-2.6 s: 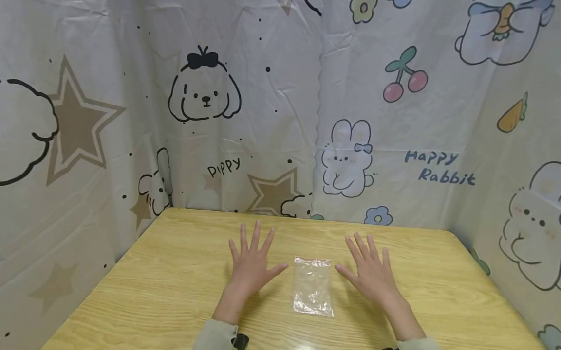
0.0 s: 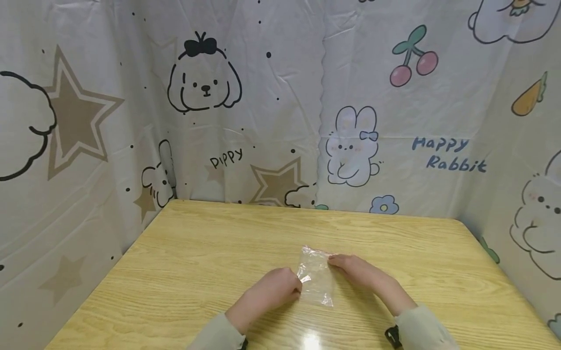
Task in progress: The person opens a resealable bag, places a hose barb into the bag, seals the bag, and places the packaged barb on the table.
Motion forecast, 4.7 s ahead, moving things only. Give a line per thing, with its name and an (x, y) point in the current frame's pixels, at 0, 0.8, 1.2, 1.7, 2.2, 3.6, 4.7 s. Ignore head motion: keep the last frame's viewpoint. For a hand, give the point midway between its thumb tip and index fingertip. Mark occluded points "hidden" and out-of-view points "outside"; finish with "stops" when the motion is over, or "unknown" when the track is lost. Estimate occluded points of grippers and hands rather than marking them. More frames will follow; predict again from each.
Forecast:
left hand: (298, 291) (285, 277) (286, 272) (285, 265) (287, 262) (323, 273) (323, 280)
right hand: (330, 262) (337, 272) (340, 279) (335, 290) (330, 298) (339, 260) (332, 265)

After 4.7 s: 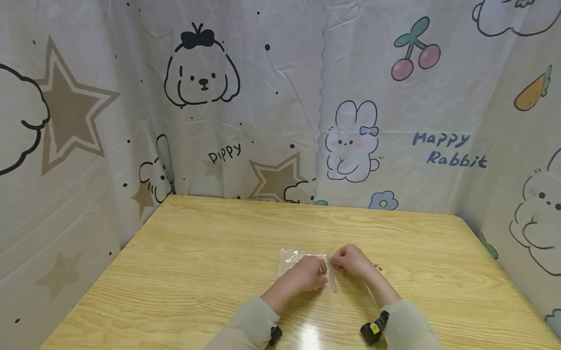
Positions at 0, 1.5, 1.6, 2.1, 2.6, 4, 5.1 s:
left hand: (322, 276) (320, 270) (320, 270) (319, 267) (318, 265) (304, 261) (319, 258)

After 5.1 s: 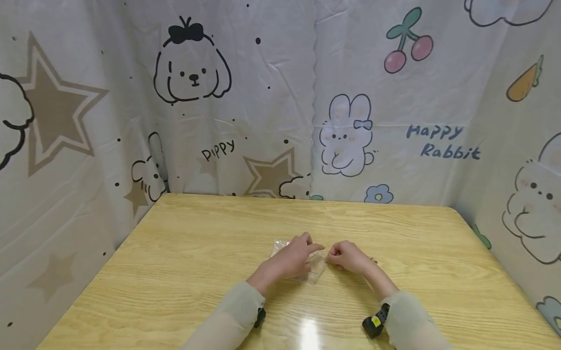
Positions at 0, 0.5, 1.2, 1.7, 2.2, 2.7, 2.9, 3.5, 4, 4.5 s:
left hand: (315, 254) (313, 253) (321, 261) (323, 263) (319, 264) (315, 259) (320, 259) (314, 259) (318, 257) (321, 265)

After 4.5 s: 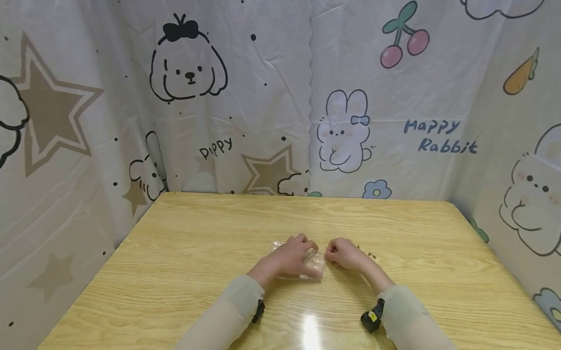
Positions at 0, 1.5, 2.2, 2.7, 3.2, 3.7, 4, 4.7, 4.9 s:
right hand: (325, 254) (329, 248) (353, 252) (365, 261) (362, 266) (361, 267) stops

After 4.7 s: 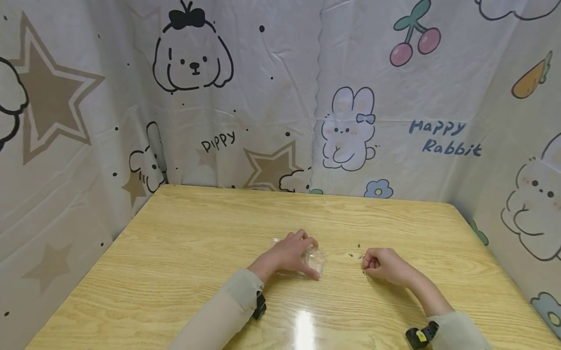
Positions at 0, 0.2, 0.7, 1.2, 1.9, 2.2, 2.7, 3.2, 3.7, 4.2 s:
tiny metal hose barb: (364, 272) (364, 273) (361, 272) (361, 273) (356, 262) (350, 259) (335, 257) (321, 258) (318, 263) (318, 264)
right hand: (361, 267) (362, 269) (359, 270) (360, 271) (356, 260) (351, 258) (336, 256) (322, 256) (320, 257) (335, 252)

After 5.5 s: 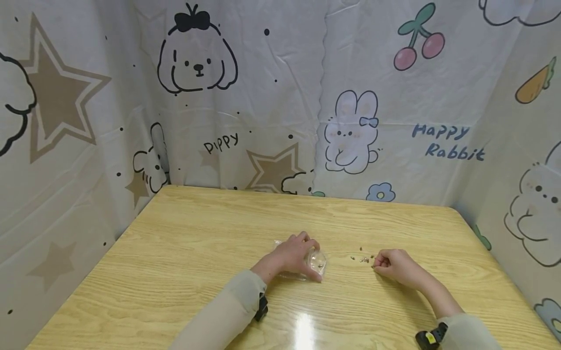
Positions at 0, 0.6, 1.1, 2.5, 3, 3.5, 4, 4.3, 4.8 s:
tiny metal hose barb: (373, 267) (369, 267) (368, 266) (325, 259) (322, 265) stops
right hand: (371, 267) (367, 265) (367, 264) (327, 258) (322, 259) (343, 255) (362, 258) (364, 260) (359, 260)

